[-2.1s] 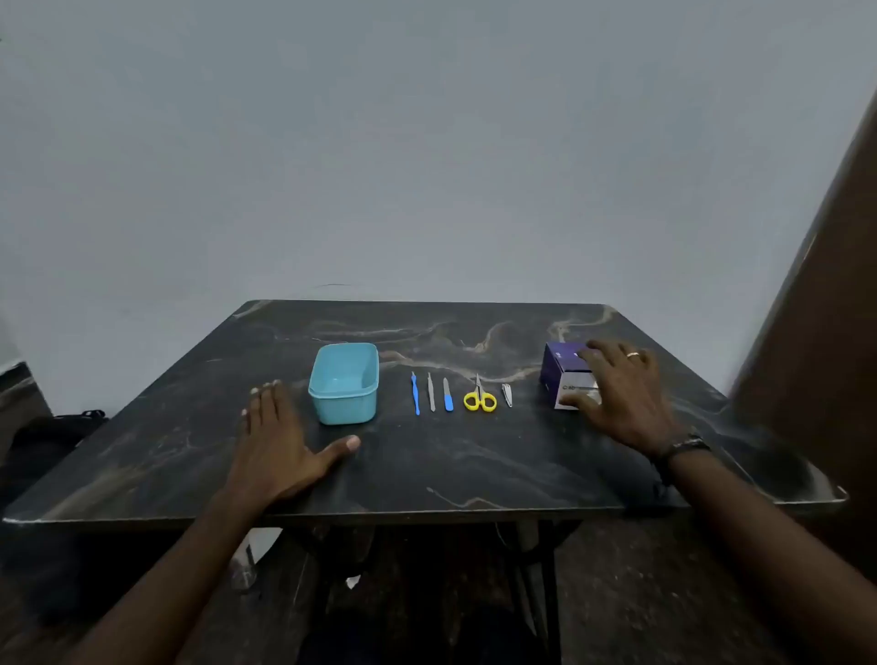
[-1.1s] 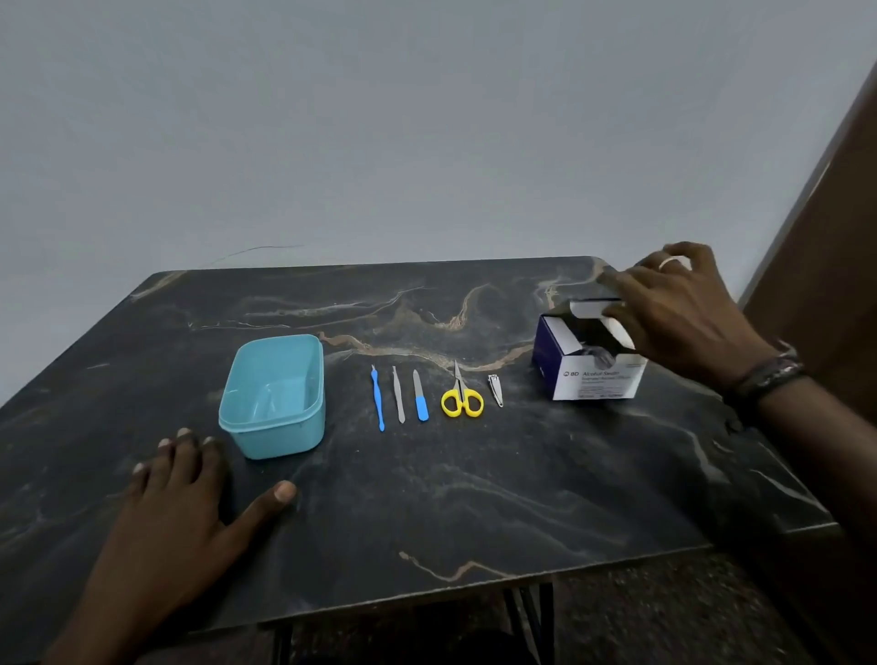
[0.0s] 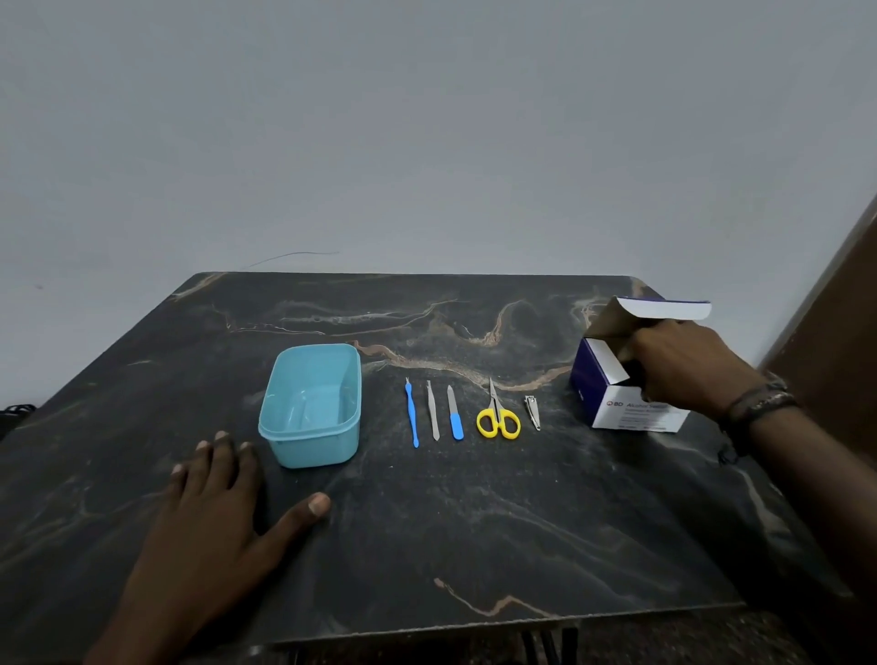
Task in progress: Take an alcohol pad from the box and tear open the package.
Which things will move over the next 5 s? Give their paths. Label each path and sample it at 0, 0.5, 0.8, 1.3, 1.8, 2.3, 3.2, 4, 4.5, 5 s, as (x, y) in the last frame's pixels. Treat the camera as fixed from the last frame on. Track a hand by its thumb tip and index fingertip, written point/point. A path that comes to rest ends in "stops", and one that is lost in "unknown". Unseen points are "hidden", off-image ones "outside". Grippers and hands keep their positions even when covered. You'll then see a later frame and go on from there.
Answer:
white printed pad packet: hidden hidden hidden (658, 377) (663, 389) (573, 434) (437, 484) (429, 478) stops
left hand: (313, 501)/(257, 441) (311, 503)/(256, 437) (313, 500)/(256, 440) (310, 500)/(255, 444) (312, 498)/(259, 444) (289, 479)/(203, 409) (438, 484)/(439, 463) (423, 479)/(424, 466) stops
right hand: (648, 376)/(628, 367) (651, 370)/(625, 365) (643, 371)/(629, 369) (696, 385)/(690, 387) (695, 387)/(681, 380) (592, 424)/(591, 421) (445, 446)/(445, 458) (449, 464)/(449, 473) (447, 461)/(449, 472) (453, 459)/(455, 469)

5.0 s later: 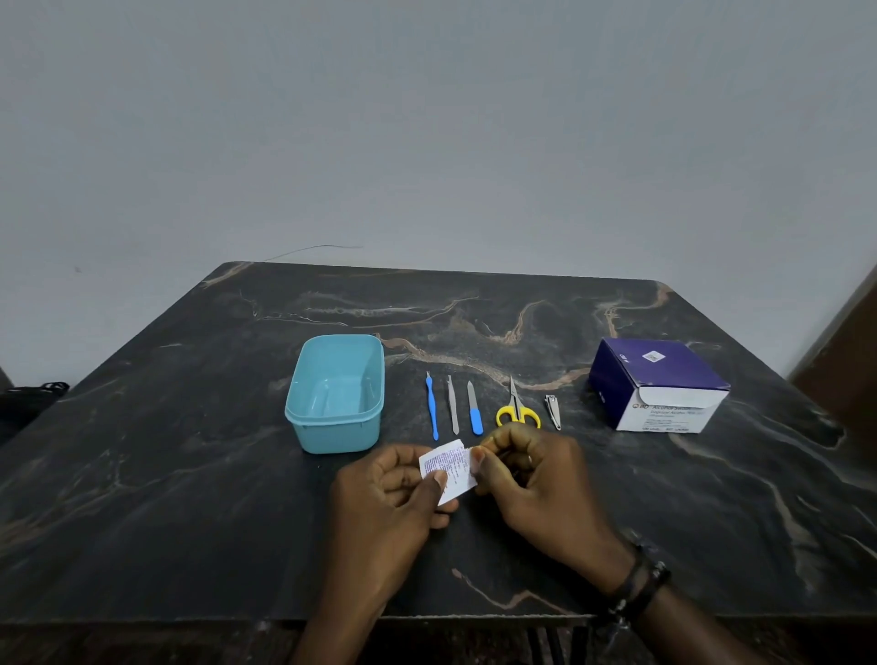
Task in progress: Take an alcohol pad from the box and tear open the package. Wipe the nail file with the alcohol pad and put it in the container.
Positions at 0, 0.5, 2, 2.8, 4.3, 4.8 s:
white printed pad packet: (447, 470) (444, 467) (560, 338) (547, 346) stops
small white alcohol pad: hidden (480, 460) hidden (544, 327) (539, 353) (544, 344)
slim blue manicure tool: (432, 406) (432, 406) (432, 406) (434, 405) (531, 348) (532, 362)
left hand: (443, 470)/(441, 458) (438, 465)/(437, 453) (437, 457)/(442, 462) (435, 435)/(438, 457) (529, 374)/(521, 377) (524, 389)/(520, 388)
right hand: (474, 452)/(476, 461) (500, 450)/(477, 452) (579, 326)/(582, 321) (540, 321)/(543, 305) (539, 357)/(542, 339) (548, 347)/(551, 332)

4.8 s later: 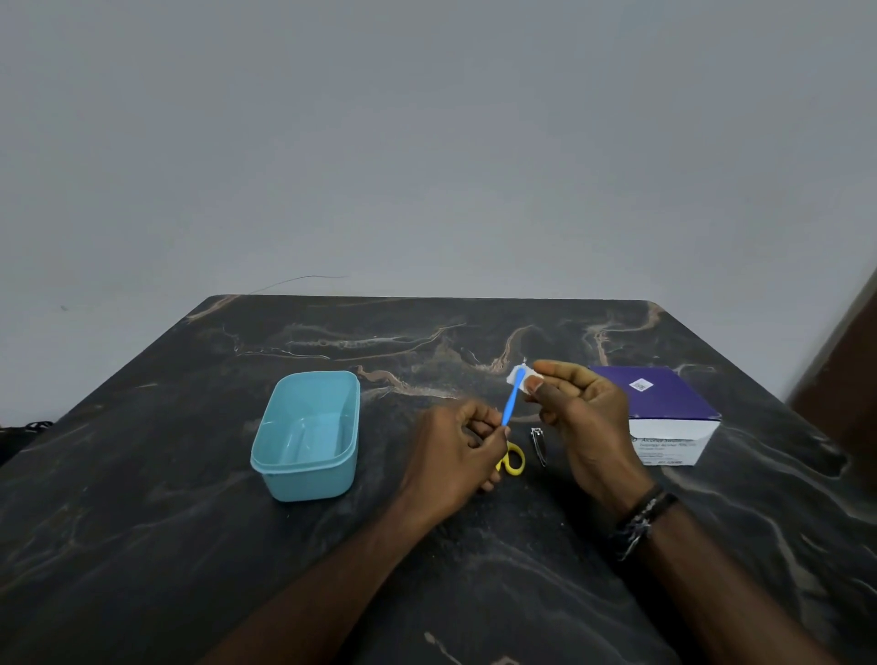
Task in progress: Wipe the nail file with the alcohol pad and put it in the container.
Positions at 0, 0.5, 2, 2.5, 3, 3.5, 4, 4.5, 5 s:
small white alcohol pad: (523, 377) (525, 373) (533, 374) (539, 371) (551, 366) (481, 430) (478, 429) (475, 435) (480, 426)
slim blue manicure tool: (514, 395) (516, 402) (518, 406) (523, 407) (525, 399) (458, 388) (461, 397) (475, 415) (478, 409)
left hand: (504, 426)/(501, 425) (506, 429)/(502, 430) (509, 436)/(513, 434) (510, 437)/(514, 433) (505, 425)/(509, 424) (457, 363)/(456, 372) (459, 370)/(461, 376) (478, 390)/(478, 394) (481, 387)/(481, 394)
right hand: (528, 381)/(531, 365) (532, 379)/(544, 353) (533, 376)/(547, 356) (538, 373)/(554, 355) (547, 369)/(567, 354) (479, 431)/(488, 407) (481, 424)/(485, 404) (470, 430)/(477, 412) (477, 421)/(491, 398)

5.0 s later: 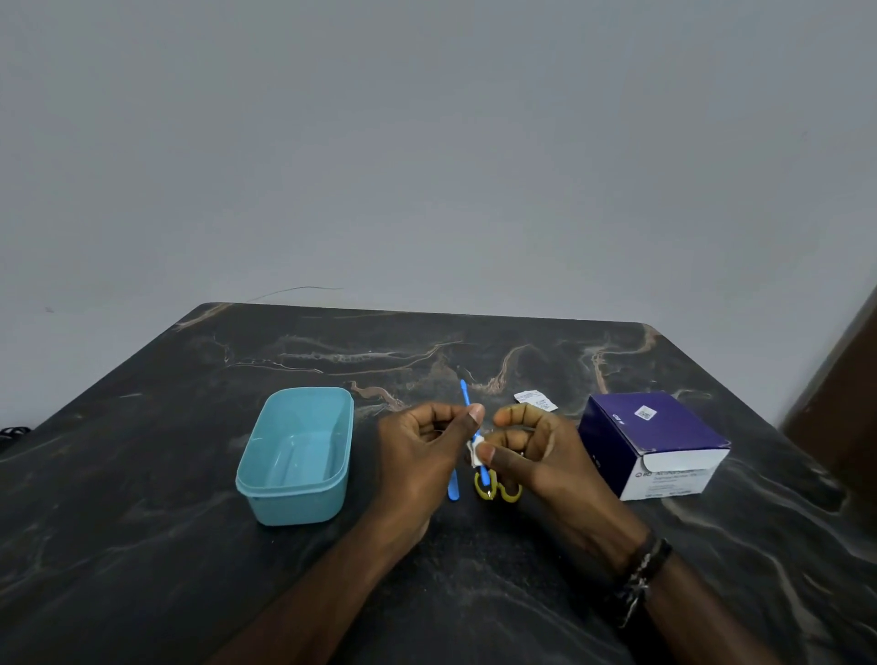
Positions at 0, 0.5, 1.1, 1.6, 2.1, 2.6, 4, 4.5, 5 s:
small white alcohol pad: (477, 450) (476, 453) (474, 457) (480, 451) (480, 452) (512, 409) (543, 395) (551, 389) (487, 457)
slim blue manicure tool: (476, 433) (474, 436) (474, 435) (480, 439) (482, 443) (515, 406) (519, 433) (524, 428) (459, 417)
left hand: (479, 409)/(479, 418) (481, 410)/(477, 419) (478, 410)/(478, 417) (479, 409)/(486, 424) (483, 413)/(488, 422) (523, 448)/(507, 442) (511, 461)/(501, 469) (512, 458)/(503, 461) (445, 379)/(444, 393)
right hand: (474, 445)/(489, 421) (471, 450)/(487, 421) (467, 460)/(489, 430) (478, 450)/(498, 422) (473, 455)/(494, 426) (514, 411)/(525, 397) (534, 399)/(560, 382) (545, 395)/(572, 381) (474, 470)/(490, 429)

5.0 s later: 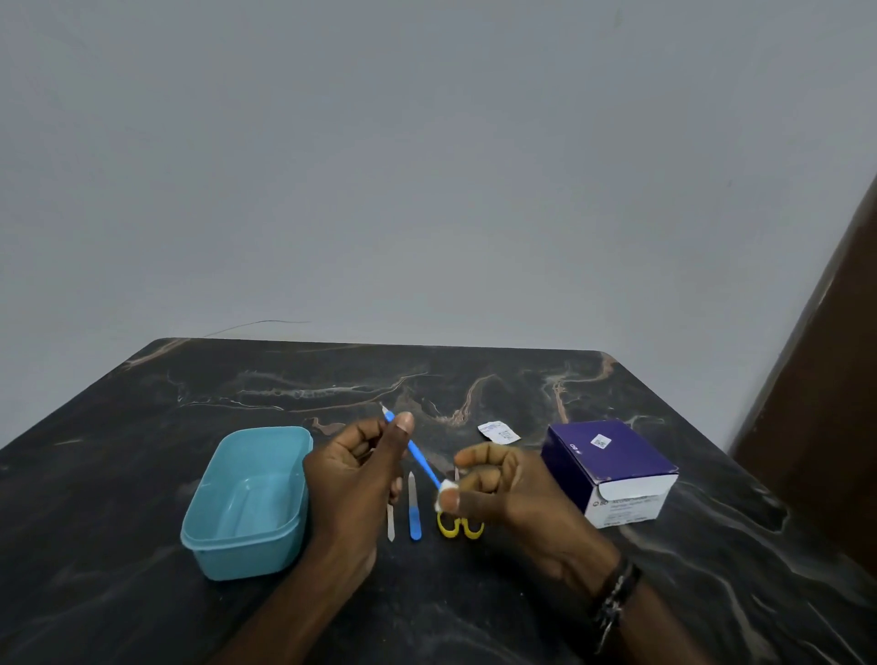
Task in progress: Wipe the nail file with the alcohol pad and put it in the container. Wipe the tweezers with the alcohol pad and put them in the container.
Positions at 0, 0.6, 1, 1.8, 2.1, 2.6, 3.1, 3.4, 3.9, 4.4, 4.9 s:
small white alcohol pad: (447, 495) (435, 513) (447, 488) (430, 532) (436, 524) (440, 505) (436, 509) (440, 485) (464, 457) (472, 449) (482, 438)
slim blue manicure tool: (418, 455) (428, 479) (450, 505) (426, 480) (400, 441) (266, 476) (284, 505) stops
silver tweezers: (391, 521) (391, 521) (391, 521) (391, 521) (391, 521) (391, 521) (391, 521) (391, 521) (411, 471) (429, 429) (454, 449)
left hand: (404, 416)/(404, 430) (422, 430)/(423, 450) (450, 451)/(451, 475) (423, 429)/(426, 459) (382, 384)/(388, 413) (287, 422)/(251, 434) (273, 468)/(268, 457) (342, 408)/(339, 402) (402, 477)/(396, 468) (429, 428)/(415, 445) (454, 466)/(449, 452)
right hand: (433, 509)/(450, 465) (430, 524)/(438, 479) (443, 498)/(453, 457) (425, 541)/(428, 500) (433, 539)/(437, 500) (432, 515)/(445, 488) (433, 510)/(441, 491) (444, 491)/(444, 476) (468, 460)/(470, 447) (474, 452)/(475, 441) (485, 442)/(486, 431)

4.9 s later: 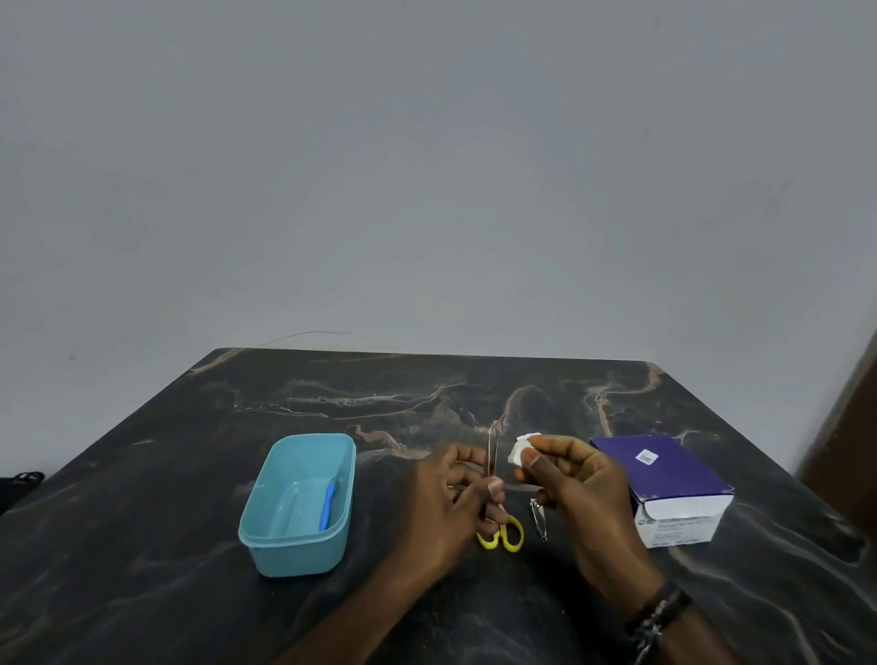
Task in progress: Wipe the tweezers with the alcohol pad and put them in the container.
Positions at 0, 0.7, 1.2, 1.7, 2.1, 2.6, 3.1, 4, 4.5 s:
small white alcohol pad: (521, 450) (508, 460) (502, 469) (512, 463) (519, 459) (518, 459) (510, 465) (518, 450) (514, 454)
silver tweezers: (492, 459) (503, 477) (504, 482) (509, 491) (514, 491) (514, 491) (509, 485) (495, 473) (497, 474)
left hand: (493, 477)/(487, 462) (504, 492)/(497, 474) (504, 497)/(500, 486) (508, 498)/(503, 492) (512, 501)/(507, 497) (510, 498)/(505, 494) (505, 493)/(499, 488) (497, 478)/(490, 477) (504, 484)/(495, 483)
right hand: (524, 454)/(524, 443) (514, 462)/(514, 453) (503, 474)/(513, 449) (518, 465)/(529, 441) (524, 458)/(535, 438) (522, 460)/(532, 438) (515, 469)/(522, 444) (526, 455)/(528, 437) (520, 456)/(522, 439)

